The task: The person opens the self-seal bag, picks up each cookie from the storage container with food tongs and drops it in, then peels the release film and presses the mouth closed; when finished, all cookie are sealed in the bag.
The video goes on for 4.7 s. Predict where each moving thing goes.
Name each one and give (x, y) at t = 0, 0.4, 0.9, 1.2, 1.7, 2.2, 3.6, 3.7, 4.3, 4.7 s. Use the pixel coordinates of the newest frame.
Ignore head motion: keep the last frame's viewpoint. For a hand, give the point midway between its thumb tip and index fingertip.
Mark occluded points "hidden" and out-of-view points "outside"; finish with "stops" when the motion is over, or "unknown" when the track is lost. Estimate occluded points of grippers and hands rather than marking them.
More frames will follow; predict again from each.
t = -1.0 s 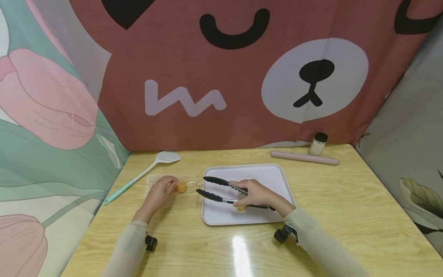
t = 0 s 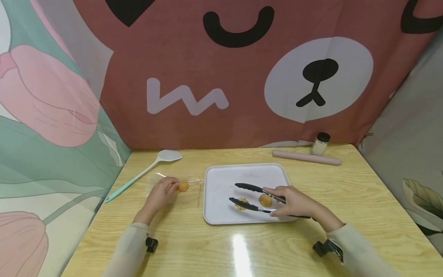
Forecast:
black-tipped metal tongs: (267, 202) (272, 208) (273, 211) (273, 211) (274, 212) (275, 212) (254, 201) (250, 200) (229, 192) (219, 190)
round golden cookie: (242, 204) (242, 204) (242, 204) (242, 203) (242, 204) (242, 204) (226, 194) (222, 192) (202, 187) (196, 187)
right hand: (267, 201) (273, 208) (273, 211) (274, 211) (274, 212) (274, 212) (257, 202) (253, 201) (232, 192) (222, 191)

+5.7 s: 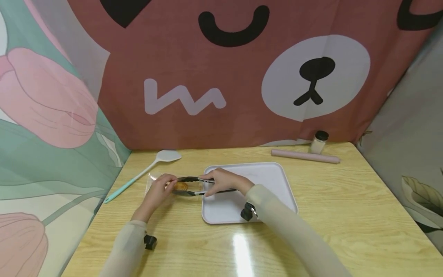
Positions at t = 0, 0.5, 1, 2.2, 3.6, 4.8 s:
black-tipped metal tongs: (201, 187) (199, 187) (212, 185) (255, 194) (295, 209) (296, 212)
right hand: (203, 188) (202, 188) (215, 186) (258, 195) (297, 209) (299, 213)

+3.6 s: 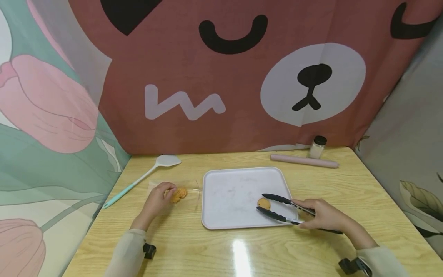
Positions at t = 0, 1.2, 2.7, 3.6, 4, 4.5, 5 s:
black-tipped metal tongs: (295, 213) (296, 216) (280, 209) (227, 197) (214, 196) (207, 195) (202, 194)
round golden cookie: (264, 204) (265, 206) (249, 201) (200, 195) (190, 194) (182, 192) (180, 190)
right hand: (296, 213) (298, 217) (283, 211) (230, 198) (217, 197) (209, 195) (204, 195)

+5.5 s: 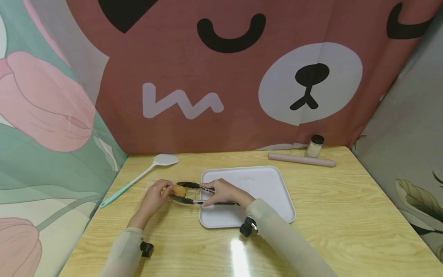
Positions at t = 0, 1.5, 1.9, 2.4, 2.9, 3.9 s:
black-tipped metal tongs: (201, 195) (262, 201) (285, 198) (316, 201) (316, 202) (313, 206)
right hand: (203, 195) (266, 200) (290, 198) (316, 195) (320, 194) (321, 198)

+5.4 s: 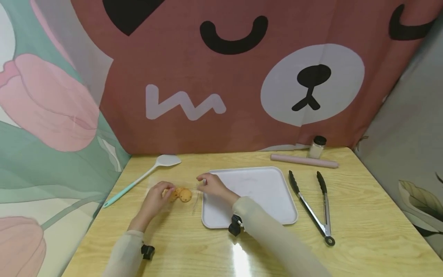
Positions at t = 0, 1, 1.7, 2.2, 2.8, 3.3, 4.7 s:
thin release film strip: hidden hidden (197, 182) (194, 182) (193, 183) (194, 183) (209, 184)
left hand: (175, 190) (195, 182) (193, 182) (194, 182) (194, 184) (192, 183) (170, 172)
right hand: (199, 183) (195, 183) (199, 182) (196, 181) (197, 183) (198, 182) (219, 183)

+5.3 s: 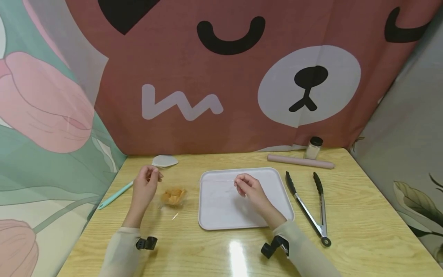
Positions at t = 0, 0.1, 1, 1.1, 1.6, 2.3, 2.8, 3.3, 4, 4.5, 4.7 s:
clear self-seal bag: (172, 196) (171, 196) (170, 196) (170, 197) (178, 197) (194, 200) (215, 192) (224, 196) (224, 198) (228, 196) (228, 189)
round golden cookie: (172, 194) (171, 194) (168, 196) (169, 197) (177, 199) (192, 201) (212, 194) (220, 200) (221, 203) (228, 200) (236, 194)
round golden cookie: (176, 199) (175, 198) (172, 201) (173, 201) (182, 203) (196, 206) (217, 200) (225, 205) (227, 207) (235, 203) (242, 198)
thin release film strip: (227, 183) (230, 183) (270, 180) (287, 180) (326, 196) hidden hidden hidden hidden hidden hidden
left hand: (159, 170) (159, 170) (155, 170) (157, 170) (167, 173) (182, 174) (206, 168) (216, 171) (218, 174) (209, 176) (200, 179)
right hand: (237, 182) (242, 181) (291, 179) (298, 180) (332, 198) (345, 198) (263, 185) (244, 183) (243, 187) (254, 181) (254, 179)

